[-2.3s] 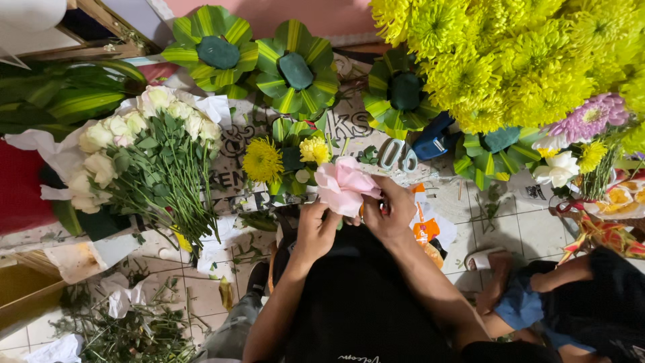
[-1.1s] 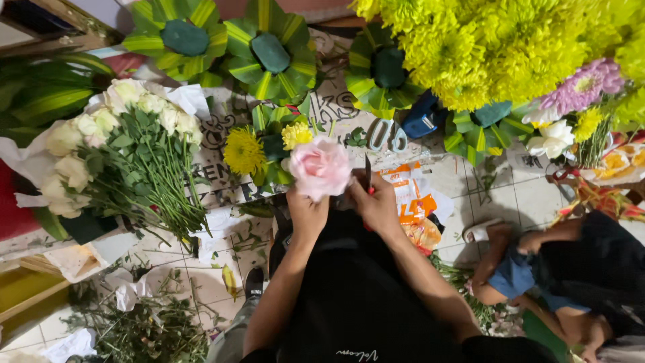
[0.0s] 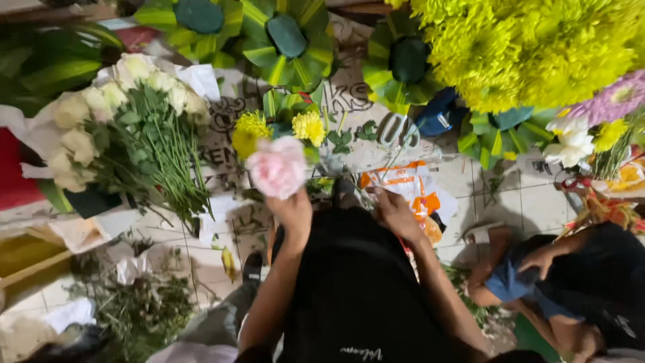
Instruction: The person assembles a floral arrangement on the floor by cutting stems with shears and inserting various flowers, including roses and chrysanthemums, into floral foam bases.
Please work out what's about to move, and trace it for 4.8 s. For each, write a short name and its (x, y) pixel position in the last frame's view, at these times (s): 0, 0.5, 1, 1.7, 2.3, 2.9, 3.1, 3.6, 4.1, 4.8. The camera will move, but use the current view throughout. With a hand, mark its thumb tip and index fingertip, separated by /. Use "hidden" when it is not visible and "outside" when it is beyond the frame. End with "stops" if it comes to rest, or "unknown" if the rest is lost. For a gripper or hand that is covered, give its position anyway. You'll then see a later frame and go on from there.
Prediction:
red-handled shears: (403, 240) (360, 193) (348, 196) (316, 189) (315, 182) (330, 183) (328, 180) (335, 156) (329, 159) (331, 168)
pink rose: (277, 167) (319, 181) (272, 103) (272, 110) stops
pink rose: hidden hidden hidden hidden hidden hidden hidden (117, 86) (135, 98) (163, 118)
left hand: (298, 178)/(286, 170) (322, 199)/(320, 185) (270, 123)/(267, 128) (272, 127)/(261, 118) (278, 134)/(259, 118) (189, 130)/(185, 123) (167, 135)/(147, 126) (142, 144)/(141, 136) (101, 136)/(89, 137) (160, 139)/(164, 134)
right hand: (376, 187)/(378, 190) (343, 181)/(345, 196) (335, 162)/(330, 164) (314, 152)/(306, 160) (315, 151)/(311, 156) (322, 147)/(322, 157) (319, 147)/(322, 155) (329, 131)/(322, 130) (317, 137)/(310, 136) (302, 153)/(299, 152)

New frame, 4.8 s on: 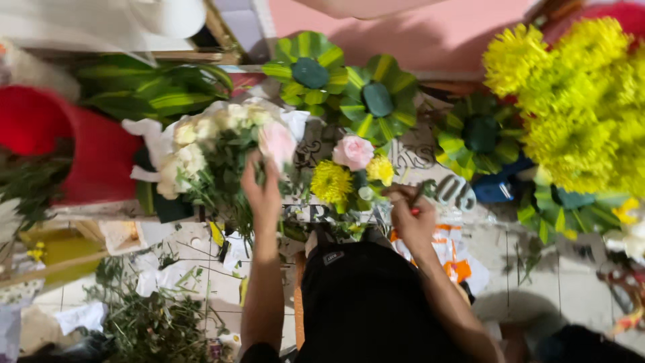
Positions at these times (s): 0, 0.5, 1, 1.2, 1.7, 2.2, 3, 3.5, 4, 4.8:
red-handled shears: (414, 210) (422, 225) (433, 240) (427, 239) (441, 250) (456, 267) hidden hidden (470, 249) (443, 246)
pink rose: (276, 143) (378, 216) (397, 195) (404, 204) (385, 197) (409, 232) (409, 224) (409, 243) (407, 217) (405, 202)
left hand: (270, 160)/(273, 156) (374, 224)/(366, 245) (387, 211)/(390, 210) (388, 215)/(390, 213) (373, 215)/(376, 215) (394, 234)/(397, 252) (411, 243)/(409, 264) (404, 256)/(402, 273) (402, 231)/(403, 239) (397, 219)/(404, 219)
right hand: (389, 192)/(386, 190) (394, 216)/(391, 216) (410, 220)/(409, 217) (402, 224)/(405, 224) (417, 229)/(414, 235) (418, 243)/(419, 227) (424, 251)/(417, 225) (409, 246)/(418, 238) (449, 227)/(447, 206) (419, 219)/(421, 214)

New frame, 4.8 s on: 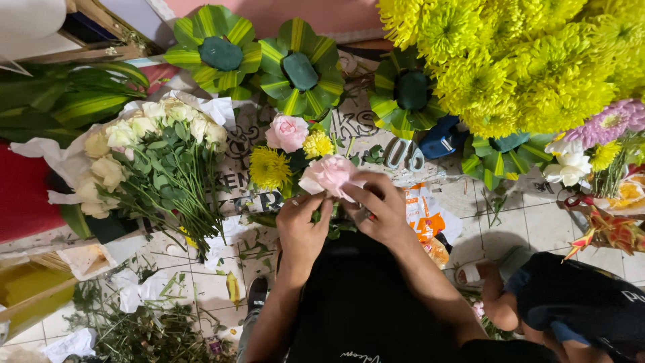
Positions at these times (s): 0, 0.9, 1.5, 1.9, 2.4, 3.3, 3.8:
red-handled shears: (370, 215) (386, 251) (406, 244) (385, 228) (379, 221) (381, 222) (375, 220)
pink rose: (330, 176) (362, 210) (291, 208) (303, 186) stops
left hand: (327, 195)/(333, 194) (372, 202)/(359, 198) (300, 206)/(296, 213) (297, 182)/(295, 184) (298, 179)/(290, 176) stops
right hand: (343, 192)/(342, 186) (390, 211)/(378, 214) (386, 231)/(383, 232) (363, 215)/(362, 211) stops

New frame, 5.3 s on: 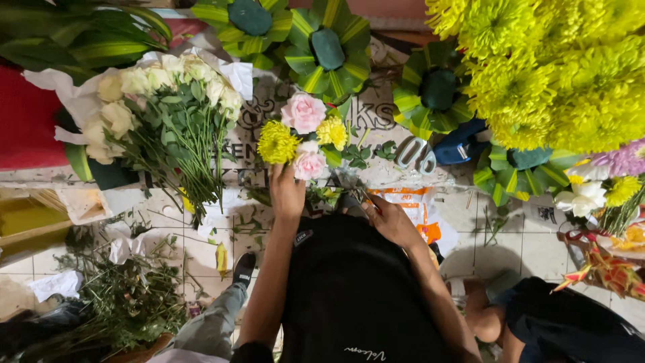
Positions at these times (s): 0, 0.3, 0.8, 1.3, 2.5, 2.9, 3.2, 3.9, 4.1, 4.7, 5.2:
red-handled shears: (375, 206) (364, 197) (359, 180) (357, 191) (404, 195) (375, 94) (372, 114) (320, 185) (319, 182) (315, 180) (328, 180)
pink rose: (303, 113) (303, 113) (303, 113) (325, 117) (401, 135) stops
pink rose: (308, 162) (307, 164) (307, 164) (323, 170) (379, 179) stops
leaf-rimmed foam base with two yellow flowers: (307, 138) (307, 138) (311, 138) (326, 144) (390, 157) stops
foam base with striped leaf collar: (326, 48) (326, 48) (326, 48) (326, 48) (326, 48) (328, 52) (331, 64) (273, 144) (275, 141) (277, 144) (286, 144)
left hand: (301, 167)/(294, 155) (292, 166)/(275, 148) (247, 152)/(246, 144) (285, 143)/(298, 137) (272, 96)/(269, 92) (293, 36)/(285, 52) (302, 49)/(293, 53) (247, 146)/(243, 150) (249, 146)/(245, 151) (257, 155)/(249, 148) (258, 154)/(237, 132)
right hand: (361, 204)/(364, 198) (351, 199)/(352, 191) (359, 139)/(359, 148) (364, 148)/(350, 158) (419, 158)/(415, 161) (358, 37)/(374, 42) (354, 51)/(361, 66) (293, 147)/(300, 155) (295, 147)/(302, 151) (292, 142)/(302, 150) (311, 141)/(313, 151)

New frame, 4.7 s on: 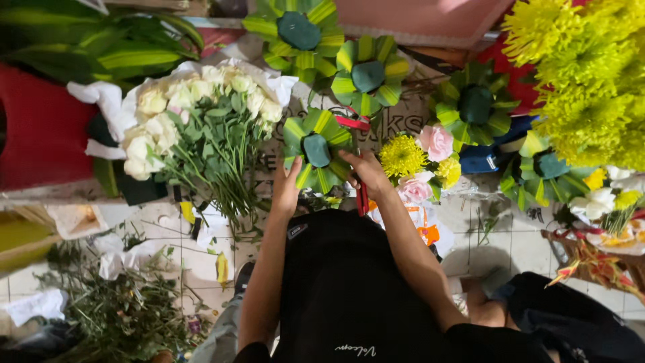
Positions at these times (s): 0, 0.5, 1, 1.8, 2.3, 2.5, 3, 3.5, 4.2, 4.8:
red-handled shears: (361, 187) (377, 186) (528, 216) outside outside outside outside outside (449, 241) (439, 255)
yellow-green chrysanthemum: hidden hidden hidden outside outside outside outside (529, 247) (426, 194) (340, 201)
left hand: (297, 162)/(282, 154) (309, 161)/(285, 139) (554, 113)/(568, 106) outside outside outside outside (638, 274)/(624, 261) (431, 200)/(426, 202) (370, 200)/(358, 203)
right hand: (339, 149)/(345, 156) (362, 148)/(360, 158) (532, 187)/(528, 172) outside outside outside outside outside (461, 199)/(436, 209) (426, 231)/(424, 230)

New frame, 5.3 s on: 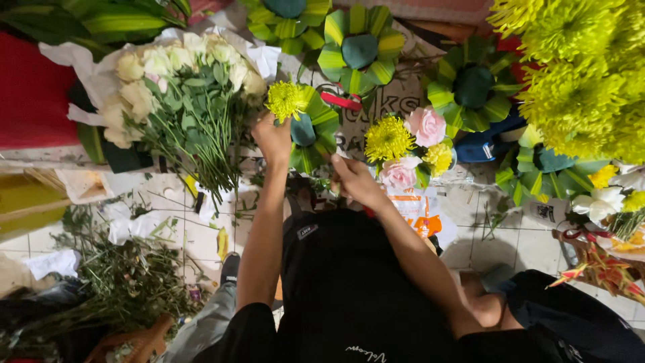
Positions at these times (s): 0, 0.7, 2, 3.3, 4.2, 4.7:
red-handled shears: (357, 192) (325, 186) outside outside (294, 175) (361, 173)
white chrysanthemum stem: hidden hidden outside outside (78, 82) (303, 36)
left hand: (292, 119)/(282, 118) (294, 121)/(285, 115) outside outside (125, 163)/(129, 160) (284, 103)/(283, 94)
right hand: (332, 155)/(328, 180) (307, 146)/(304, 153) outside outside (266, 174)/(264, 170) (346, 161)/(346, 157)

